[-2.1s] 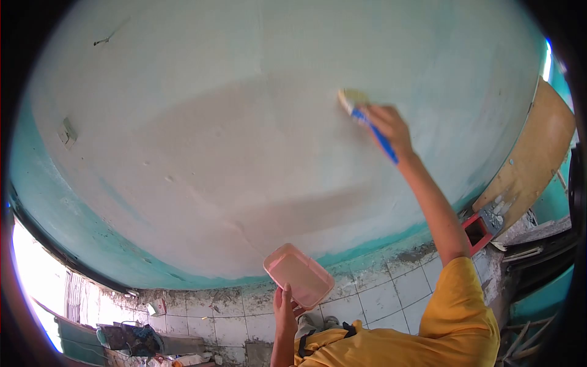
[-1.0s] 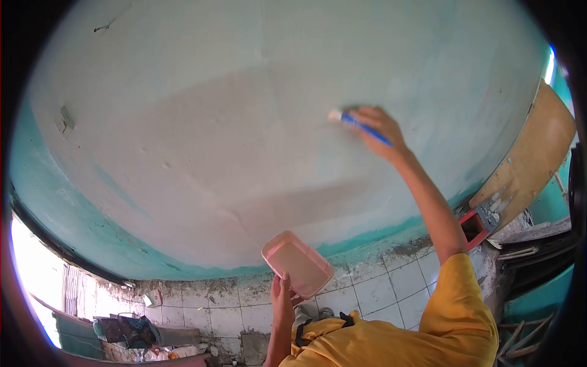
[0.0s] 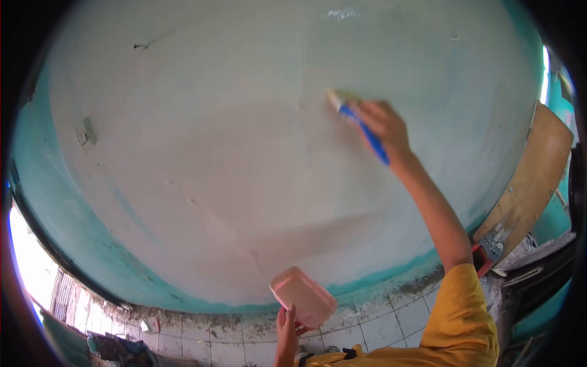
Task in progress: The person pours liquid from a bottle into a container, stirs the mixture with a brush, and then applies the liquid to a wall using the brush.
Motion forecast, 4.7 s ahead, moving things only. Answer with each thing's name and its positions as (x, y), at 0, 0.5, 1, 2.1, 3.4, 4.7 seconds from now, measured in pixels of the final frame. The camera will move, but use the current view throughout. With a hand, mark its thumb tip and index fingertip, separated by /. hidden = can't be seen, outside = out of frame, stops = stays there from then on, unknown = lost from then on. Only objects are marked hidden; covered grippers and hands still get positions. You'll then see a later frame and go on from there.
blue-handled paintbrush: (353, 117) (357, 33) (339, 136) outside (302, 61) (292, 115)
pink rectangular plastic container: (304, 296) (298, 285) (305, 281) (304, 277) (299, 280) (285, 288)
left hand: (290, 306)/(293, 303) (284, 293)/(289, 292) (289, 288)/(295, 286) (290, 285)/(294, 282) (283, 287)/(289, 287) (268, 297)/(277, 294)
right hand: (356, 123)/(353, 107) (353, 39)/(351, 31) (345, 142)/(335, 135) outside (298, 65)/(292, 63) (294, 120)/(279, 116)

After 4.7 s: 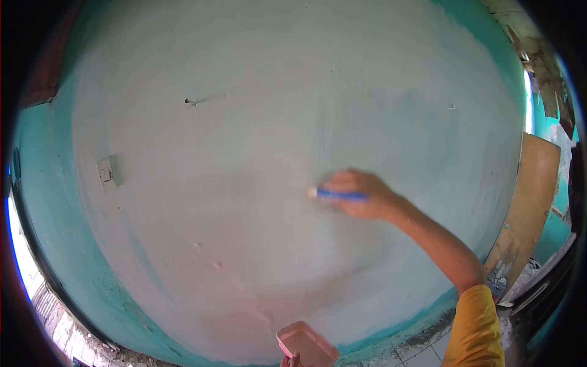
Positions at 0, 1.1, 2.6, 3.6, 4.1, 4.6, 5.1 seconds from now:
blue-handled paintbrush: (332, 194) (330, 194) (318, 336) (301, 338) (316, 324) (341, 316) (352, 268)
pink rectangular plastic container: (308, 346) (301, 346) (301, 349) (293, 349) stops
left hand: (294, 354)/(299, 352) (286, 352)/(290, 350) (300, 358)/(286, 350) (288, 355)/(283, 351) (284, 353)/(279, 352) (284, 352)/(278, 350) (283, 354)/(284, 350)
right hand: (334, 198)/(321, 194) (332, 196)/(324, 186) (308, 335)/(310, 328) (294, 342)/(304, 344) (304, 326)/(309, 323) (335, 311)/(336, 312) (345, 264)/(343, 254)

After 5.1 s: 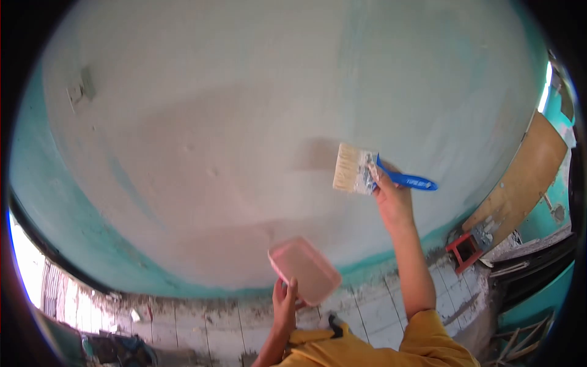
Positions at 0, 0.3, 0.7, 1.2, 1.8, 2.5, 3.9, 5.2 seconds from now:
blue-handled paintbrush: (382, 174) (396, 29) (350, 144) outside (374, 18) (366, 75) (382, 39) (336, 159)
right hand: (377, 168)/(371, 157) (386, 32)/(386, 13) (354, 140)/(345, 129) outside (362, 28)/(369, 26) (361, 77)/(353, 71) (375, 44)/(373, 37) (340, 159)/(331, 152)

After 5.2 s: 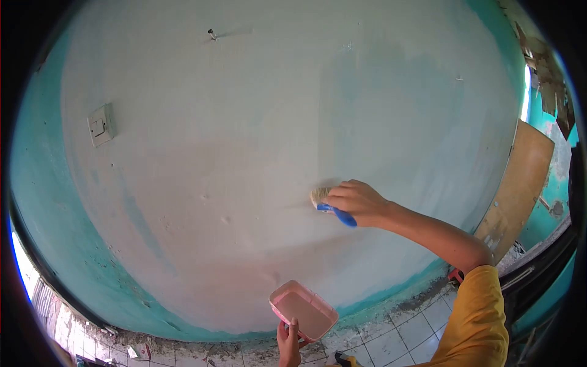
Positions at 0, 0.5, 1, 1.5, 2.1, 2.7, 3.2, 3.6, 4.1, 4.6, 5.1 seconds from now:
blue-handled paintbrush: (330, 207) (327, 99) (325, 82) (312, 213) (312, 237) (313, 203) (317, 145) (311, 252) (309, 196) (313, 151) (306, 227)
pink rectangular plastic container: (304, 310) (304, 312) (302, 312) (300, 313) (296, 315) (297, 317) (297, 316) (296, 316) (295, 317) (286, 314) (283, 315)
left hand: (294, 321)/(290, 315) (292, 323)/(292, 321) (291, 321)/(290, 320) (290, 322)/(289, 321) (287, 325)/(285, 323) (287, 326)/(285, 324) (288, 326)/(286, 324) (286, 326)/(284, 324) (285, 327)/(282, 325) (277, 325)/(274, 322) (274, 326)/(271, 322)
right hand: (334, 207)/(326, 201) (330, 104)/(322, 94) (322, 95)/(318, 87) (316, 217)/(309, 211) (319, 237)/(305, 227) (320, 204)/(311, 192) (318, 154)/(313, 141) (315, 256)/(307, 248) (317, 198)/(306, 184) (311, 161)/(309, 148) (309, 229)/(302, 222)

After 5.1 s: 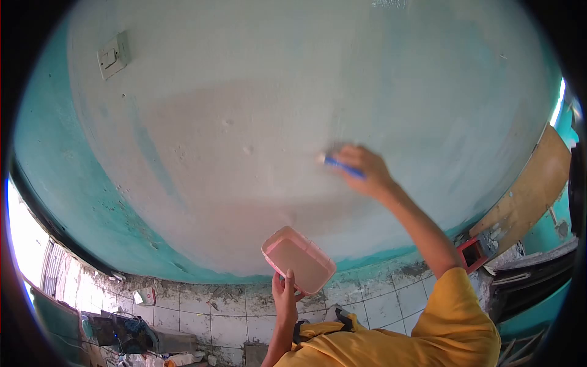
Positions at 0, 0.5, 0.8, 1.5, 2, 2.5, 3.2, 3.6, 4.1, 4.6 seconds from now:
blue-handled paintbrush: (338, 164) (331, 176) (348, 124) (344, 158) (334, 212) (350, 255) (335, 259) (338, 250) (331, 247) (333, 232)
pink rectangular plastic container: (299, 260) (300, 260) (303, 258) (303, 258) (306, 259) (310, 261) (314, 257) (325, 257) (323, 259) (299, 253)
left hand: (289, 272)/(284, 267) (291, 271)/(287, 267) (293, 270)/(290, 266) (294, 268)/(290, 265) (297, 269)/(292, 267) (308, 271)/(294, 266) (315, 267)/(299, 264) (327, 267)/(311, 264) (321, 269)/(315, 265) (294, 263)/(292, 260)
right hand: (340, 167)/(334, 159) (335, 180)/(328, 168) (348, 128)/(344, 116) (348, 161)/(344, 149) (335, 214)/(333, 202) (337, 255)/(335, 244) (330, 261)/(327, 253) (335, 252)/(332, 244) (330, 248)/(329, 245) (322, 233)/(321, 222)

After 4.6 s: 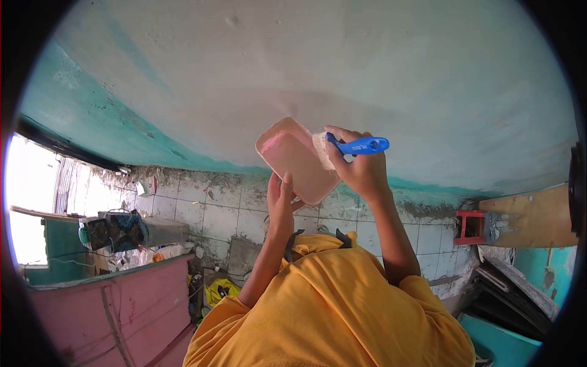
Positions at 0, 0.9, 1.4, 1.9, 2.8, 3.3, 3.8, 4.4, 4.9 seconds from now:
blue-handled paintbrush: (345, 147) (326, 158) (410, 100) (395, 113) (440, 61) (386, 96) (357, 133) (442, 15) (404, 49)
pink rectangular plastic container: (297, 161) (256, 162) (259, 164) (268, 160) (247, 153) (247, 157) (249, 159) (258, 160) (260, 163)
left hand: (286, 174)/(287, 166) (237, 170)/(245, 164) (240, 170)/(248, 163) (248, 168)/(254, 162) (226, 156)/(237, 152) (227, 161)/(238, 158) (229, 164)/(238, 160) (236, 166)/(245, 160) (239, 169)/(247, 164)
right hand: (330, 144)/(332, 129) (321, 146)/(325, 139) (415, 91)/(422, 90) (403, 102)/(409, 104) (448, 53)/(453, 56) (394, 85)/(403, 89) (368, 124)/(374, 125) (455, 7)/(459, 13) (407, 33)/(419, 40)

